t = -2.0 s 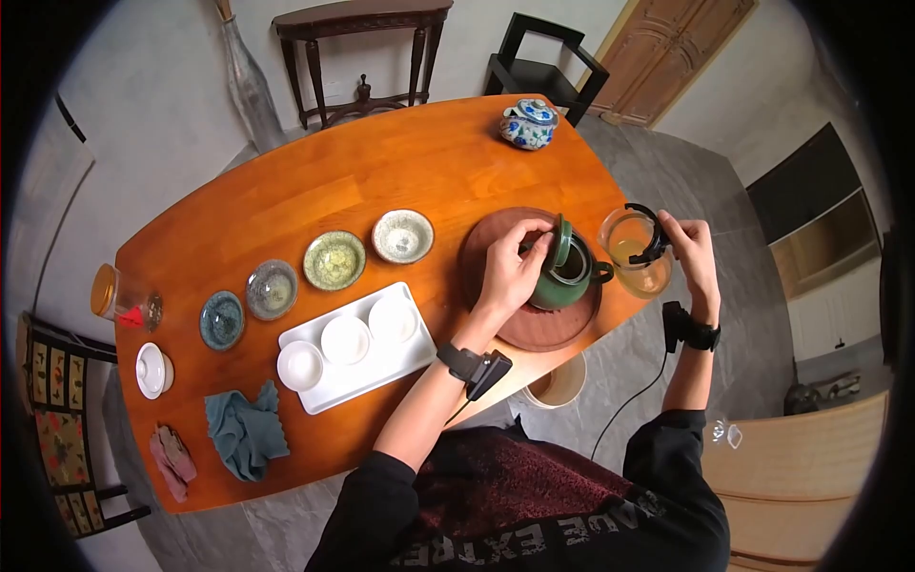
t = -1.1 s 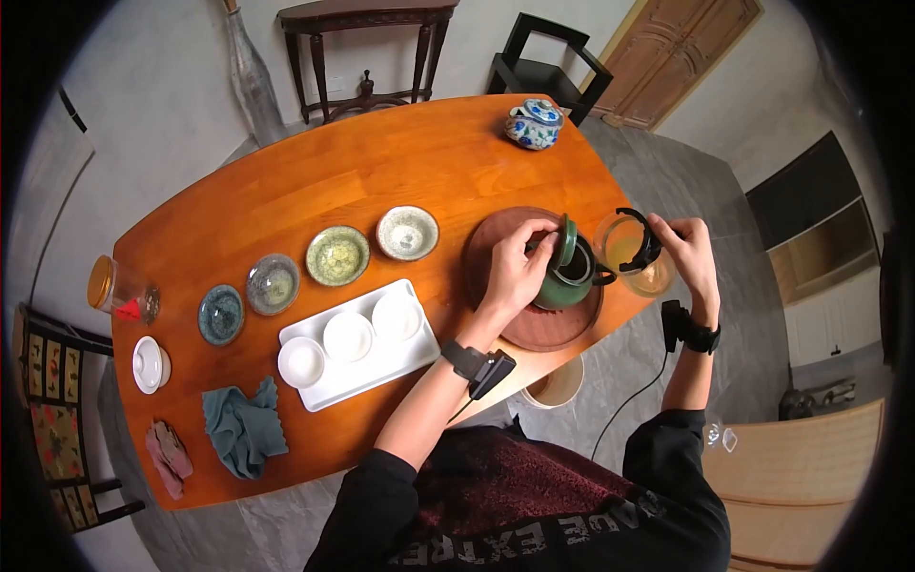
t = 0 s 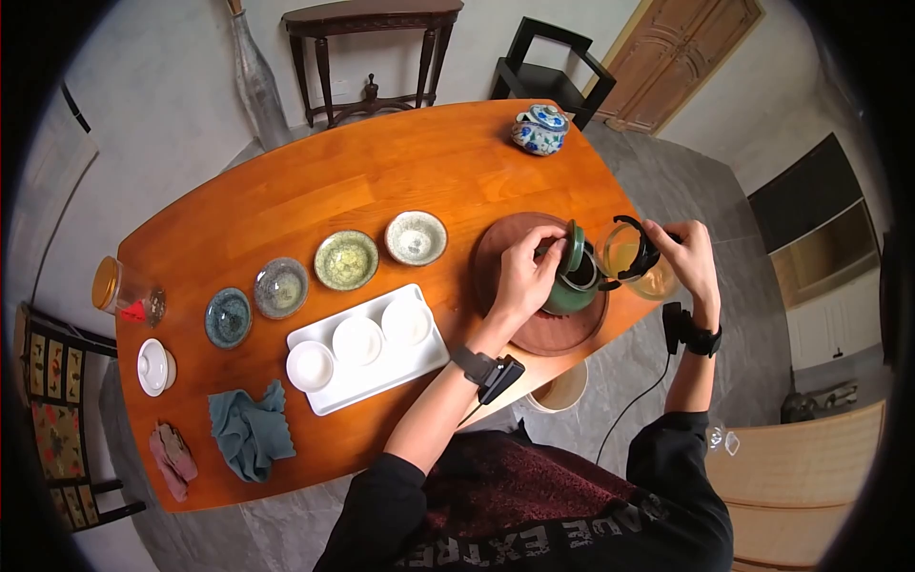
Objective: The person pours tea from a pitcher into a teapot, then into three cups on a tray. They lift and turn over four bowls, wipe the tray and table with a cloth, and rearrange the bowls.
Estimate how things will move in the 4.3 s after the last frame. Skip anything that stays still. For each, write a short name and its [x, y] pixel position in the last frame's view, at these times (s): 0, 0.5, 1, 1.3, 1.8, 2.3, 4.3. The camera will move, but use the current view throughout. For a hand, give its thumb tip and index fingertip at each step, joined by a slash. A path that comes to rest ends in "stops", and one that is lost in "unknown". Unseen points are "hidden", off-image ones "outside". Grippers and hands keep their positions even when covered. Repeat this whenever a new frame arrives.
right hand: [645, 223]/[667, 249] [643, 223]/[663, 247] [641, 224]/[662, 247] [641, 223]/[661, 246] [640, 223]/[658, 245] [638, 223]/[657, 243] [633, 224]/[649, 239]

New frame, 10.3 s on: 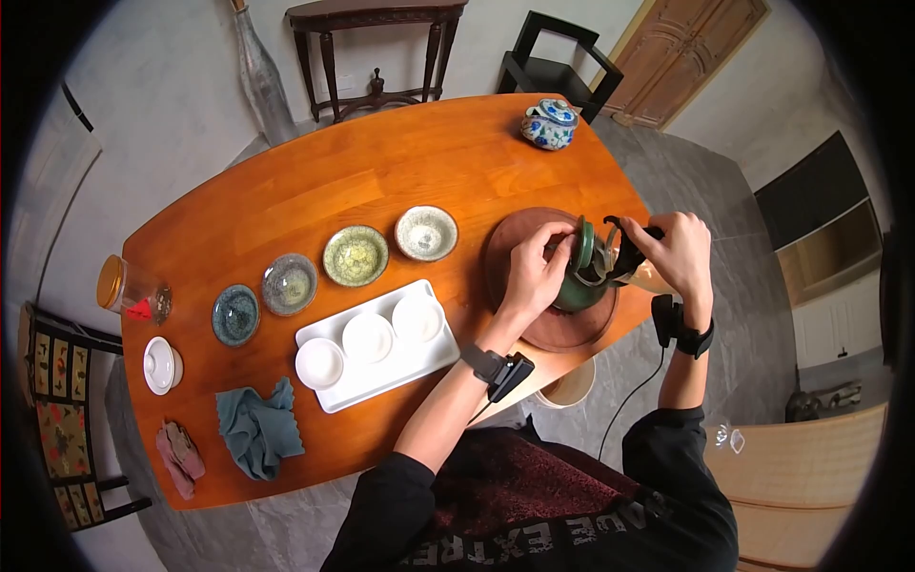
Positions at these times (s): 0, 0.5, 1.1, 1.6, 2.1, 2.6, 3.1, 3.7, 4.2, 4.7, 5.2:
glass pitcher with black handle: [635, 255] [635, 255] [633, 255] [635, 255] [648, 256] [658, 238] [637, 205] [626, 200] stops
right hand: [626, 221]/[650, 238] [625, 223]/[650, 239] [621, 224]/[650, 243] [621, 227]/[651, 244] [648, 222]/[669, 245] [686, 204]/[684, 235] [673, 203]/[658, 207] [661, 202]/[648, 217] [662, 205]/[650, 221] [647, 247]/[638, 253] [624, 253]/[617, 271]

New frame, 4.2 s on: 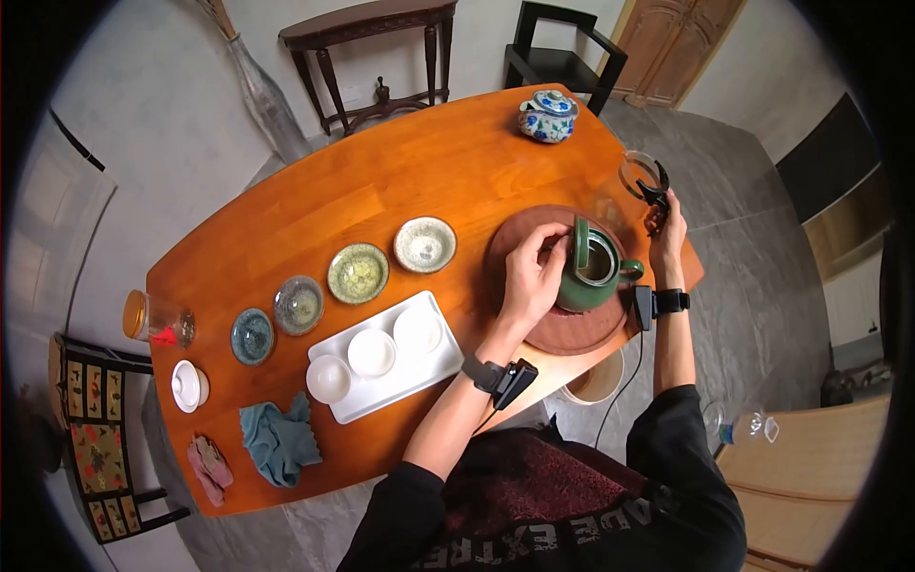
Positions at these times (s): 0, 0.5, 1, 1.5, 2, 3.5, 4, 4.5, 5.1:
green ceramic teapot: [586, 276] [586, 276] [586, 274] [585, 275] [586, 275] [579, 265] [579, 265] [578, 271] [556, 281]
green teapot lid: [580, 243] [580, 243] [578, 244] [585, 244] [615, 255] [587, 249] [587, 250] [590, 259] [565, 272]
left hand: [565, 240]/[565, 229] [564, 240]/[564, 229] [562, 240]/[562, 228] [570, 238]/[571, 229] [611, 251]/[613, 240] [605, 299]/[611, 261] [597, 304]/[608, 263] [591, 311]/[602, 276] [560, 326]/[581, 298]
right hand: [671, 191]/[660, 208] [658, 237]/[648, 245] [632, 247]/[626, 266] [624, 252]/[621, 272] [623, 253]/[618, 271] [622, 252]/[621, 270] [616, 258]/[619, 276] [617, 271]/[620, 288] [604, 274]/[620, 300]

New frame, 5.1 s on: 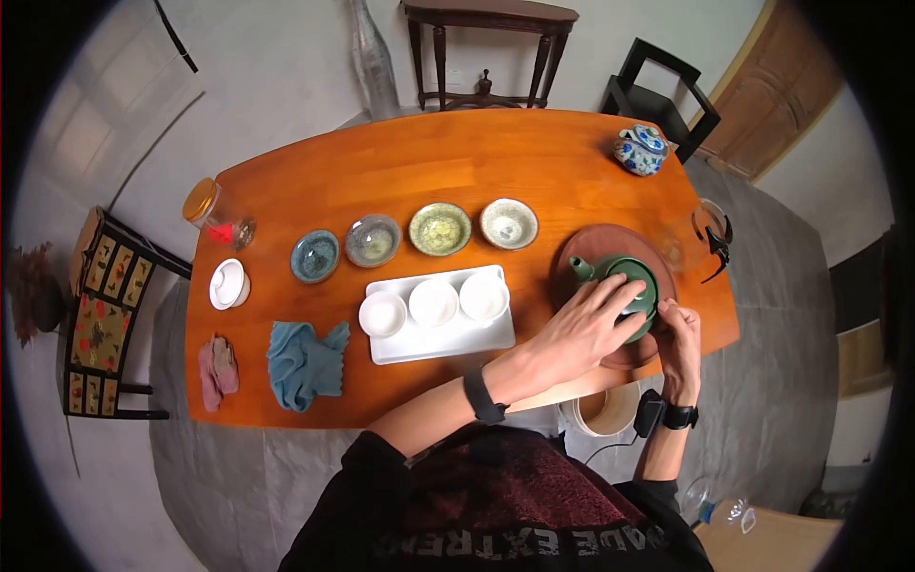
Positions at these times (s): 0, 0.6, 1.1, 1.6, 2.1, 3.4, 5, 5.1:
green ceramic teapot: [618, 295] [578, 300] [561, 301] [554, 300] [550, 301] [559, 302] stops
green teapot lid: [631, 286] [586, 288] [567, 289] [557, 286] [554, 286] hidden [561, 292] [561, 292]
left hand: [611, 335]/[637, 314] [568, 350]/[595, 322] [559, 353]/[580, 320] [548, 355]/[571, 311] [546, 355]/[568, 308] unknown
right hand: [661, 302]/[668, 331] [631, 303]/[640, 330] [623, 297]/[638, 327] [618, 297]/[634, 325] [616, 293]/[630, 322] [617, 294]/[631, 323] [620, 300]/[637, 329] [620, 301]/[637, 329]

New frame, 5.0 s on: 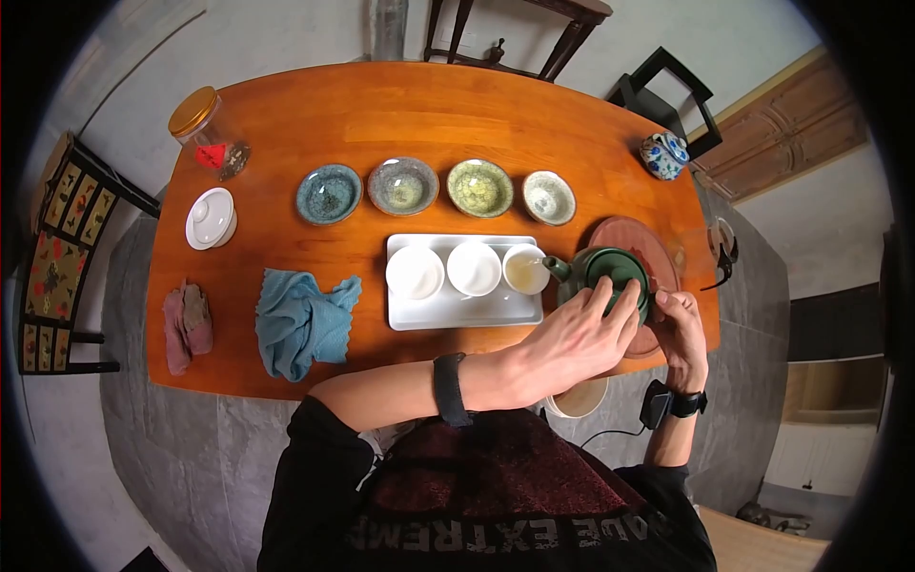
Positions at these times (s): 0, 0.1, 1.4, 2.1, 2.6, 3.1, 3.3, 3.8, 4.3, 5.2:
green ceramic teapot: [602, 289] [602, 289] [602, 284] [573, 275] [559, 278] [565, 278] stops
green teapot lid: [615, 277] [615, 277] [617, 272] [589, 257] [572, 261] [576, 260] [577, 260] [581, 261] stops
right hand: [658, 294]/[667, 323] [657, 294]/[667, 322] [666, 288]/[665, 315] [660, 271]/[653, 302] [643, 271]/[642, 301] [648, 272]/[647, 305] [648, 273]/[649, 305] [650, 272]/[650, 302] [652, 272]/[653, 306] [648, 276]/[651, 310]

